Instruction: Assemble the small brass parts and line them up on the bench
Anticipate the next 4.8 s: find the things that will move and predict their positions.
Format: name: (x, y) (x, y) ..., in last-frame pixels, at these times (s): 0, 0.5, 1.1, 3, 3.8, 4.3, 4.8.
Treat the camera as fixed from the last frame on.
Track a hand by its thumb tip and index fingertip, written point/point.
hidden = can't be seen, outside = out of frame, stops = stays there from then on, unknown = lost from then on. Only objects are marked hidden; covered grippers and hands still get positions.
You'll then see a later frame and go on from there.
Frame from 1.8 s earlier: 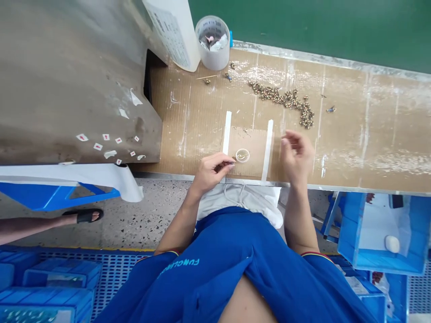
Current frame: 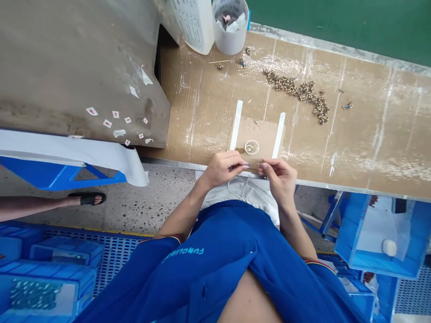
small blue-grey stem piece: (247, 165) (248, 166) (246, 167) (361, 109) (353, 104) stops
small brass bead part: (261, 162) (252, 166) (248, 166) (365, 111) (357, 103) stops
right hand: (262, 163)/(262, 163) (252, 165)/(252, 166) (247, 167)/(249, 171) (361, 113)/(360, 116) (360, 127)/(360, 128) (370, 125)/(363, 137) unknown

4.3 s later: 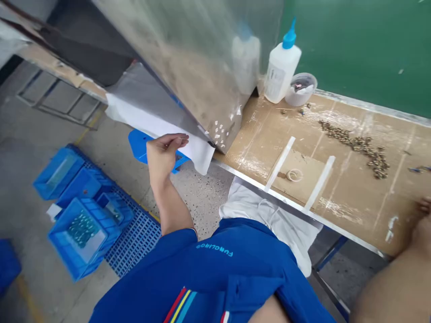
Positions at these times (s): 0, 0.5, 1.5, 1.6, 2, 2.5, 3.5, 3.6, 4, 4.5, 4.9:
thin wooden toothpick: hidden hidden hidden hidden (299, 172) (303, 176) (289, 179) (289, 179) (303, 174) (299, 174) (299, 174)
small blue-grey stem piece: hidden (245, 178) (284, 177) (283, 177) (286, 177) (284, 180) stops
left hand: (182, 133)/(185, 135) (246, 177)/(240, 177) (284, 180)/(281, 180) (284, 179)/(281, 179) (284, 178)/(284, 178) (286, 181)/(284, 182) stops

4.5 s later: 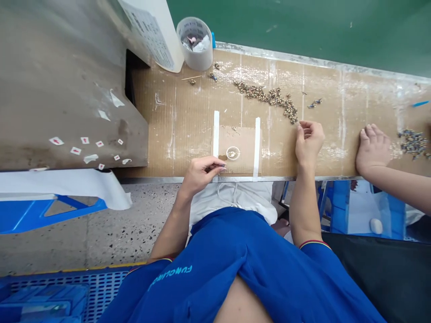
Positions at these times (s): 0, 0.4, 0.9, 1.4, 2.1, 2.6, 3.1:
small brass bead part: hidden (287, 124) (297, 133) (231, 169) stops
right hand: (299, 126)/(297, 125) (288, 127)/(289, 128) (297, 136)/(294, 137) (231, 169)/(234, 168) (226, 173)/(232, 175) (228, 172)/(232, 176) (229, 170)/(233, 172)

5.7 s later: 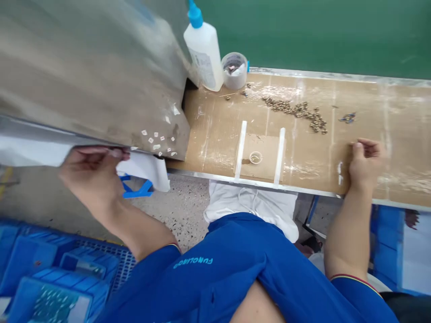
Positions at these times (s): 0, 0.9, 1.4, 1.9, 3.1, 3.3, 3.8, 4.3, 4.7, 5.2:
thin wooden toothpick: hidden hidden hidden (261, 157) (254, 163) (252, 164) (251, 165) (260, 159) (258, 156) hidden
small blue-grey stem piece: hidden (232, 151) (237, 160) (244, 160) (247, 168) stops
right hand: (354, 147)/(357, 144) (354, 146)/(356, 144) (355, 145)/(355, 144) (263, 159)/(263, 156) (261, 159)/(257, 161) (258, 160)/(254, 162) (255, 162)/(251, 164) (264, 158)/(261, 159) (269, 153)/(268, 145) (323, 128)/(320, 126)

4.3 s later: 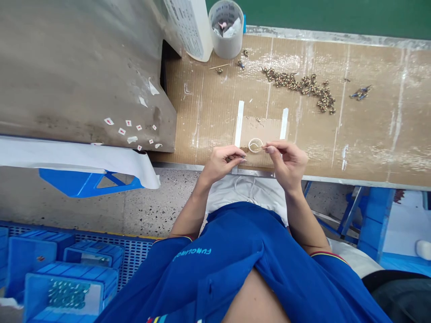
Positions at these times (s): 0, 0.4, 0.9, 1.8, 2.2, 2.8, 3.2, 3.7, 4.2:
small blue-grey stem piece: (244, 157) (244, 157) (246, 155) (256, 163) (256, 166) (254, 168) stops
small brass bead part: hidden hidden (331, 107) (314, 144) (269, 162) (258, 165) (257, 167) stops
left hand: (246, 158)/(246, 159) (246, 157)/(244, 158) (247, 155)/(244, 157) (256, 162)/(253, 165) (258, 166)/(252, 170) (257, 167)/(250, 170) stops
right hand: (267, 147)/(263, 148) (272, 140)/(270, 130) (331, 108)/(327, 105) (318, 145)/(309, 147) (270, 163)/(268, 163) (259, 166)/(258, 165) (256, 167)/(257, 168) (253, 170)/(257, 176) (254, 170)/(258, 173)

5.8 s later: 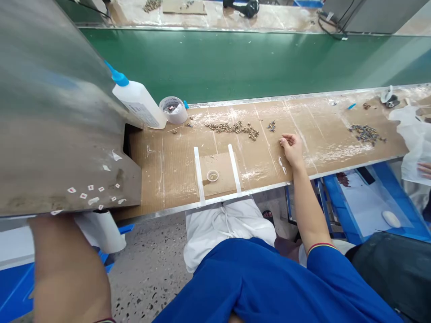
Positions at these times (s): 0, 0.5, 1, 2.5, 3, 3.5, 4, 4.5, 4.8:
thin wooden toothpick: hidden hidden hidden hidden hidden (214, 176) (212, 177) (209, 184) (209, 186)
small blue-grey stem piece: hidden hidden hidden (199, 183) (205, 183) (206, 188) stops
right hand: (279, 138)/(281, 136) (282, 141)/(280, 141) (281, 142)/(279, 142) (281, 146)/(280, 144) (258, 152)/(258, 152) (216, 177)/(214, 179) (212, 174)/(212, 179) (213, 176)/(214, 181) (210, 180)/(211, 184)

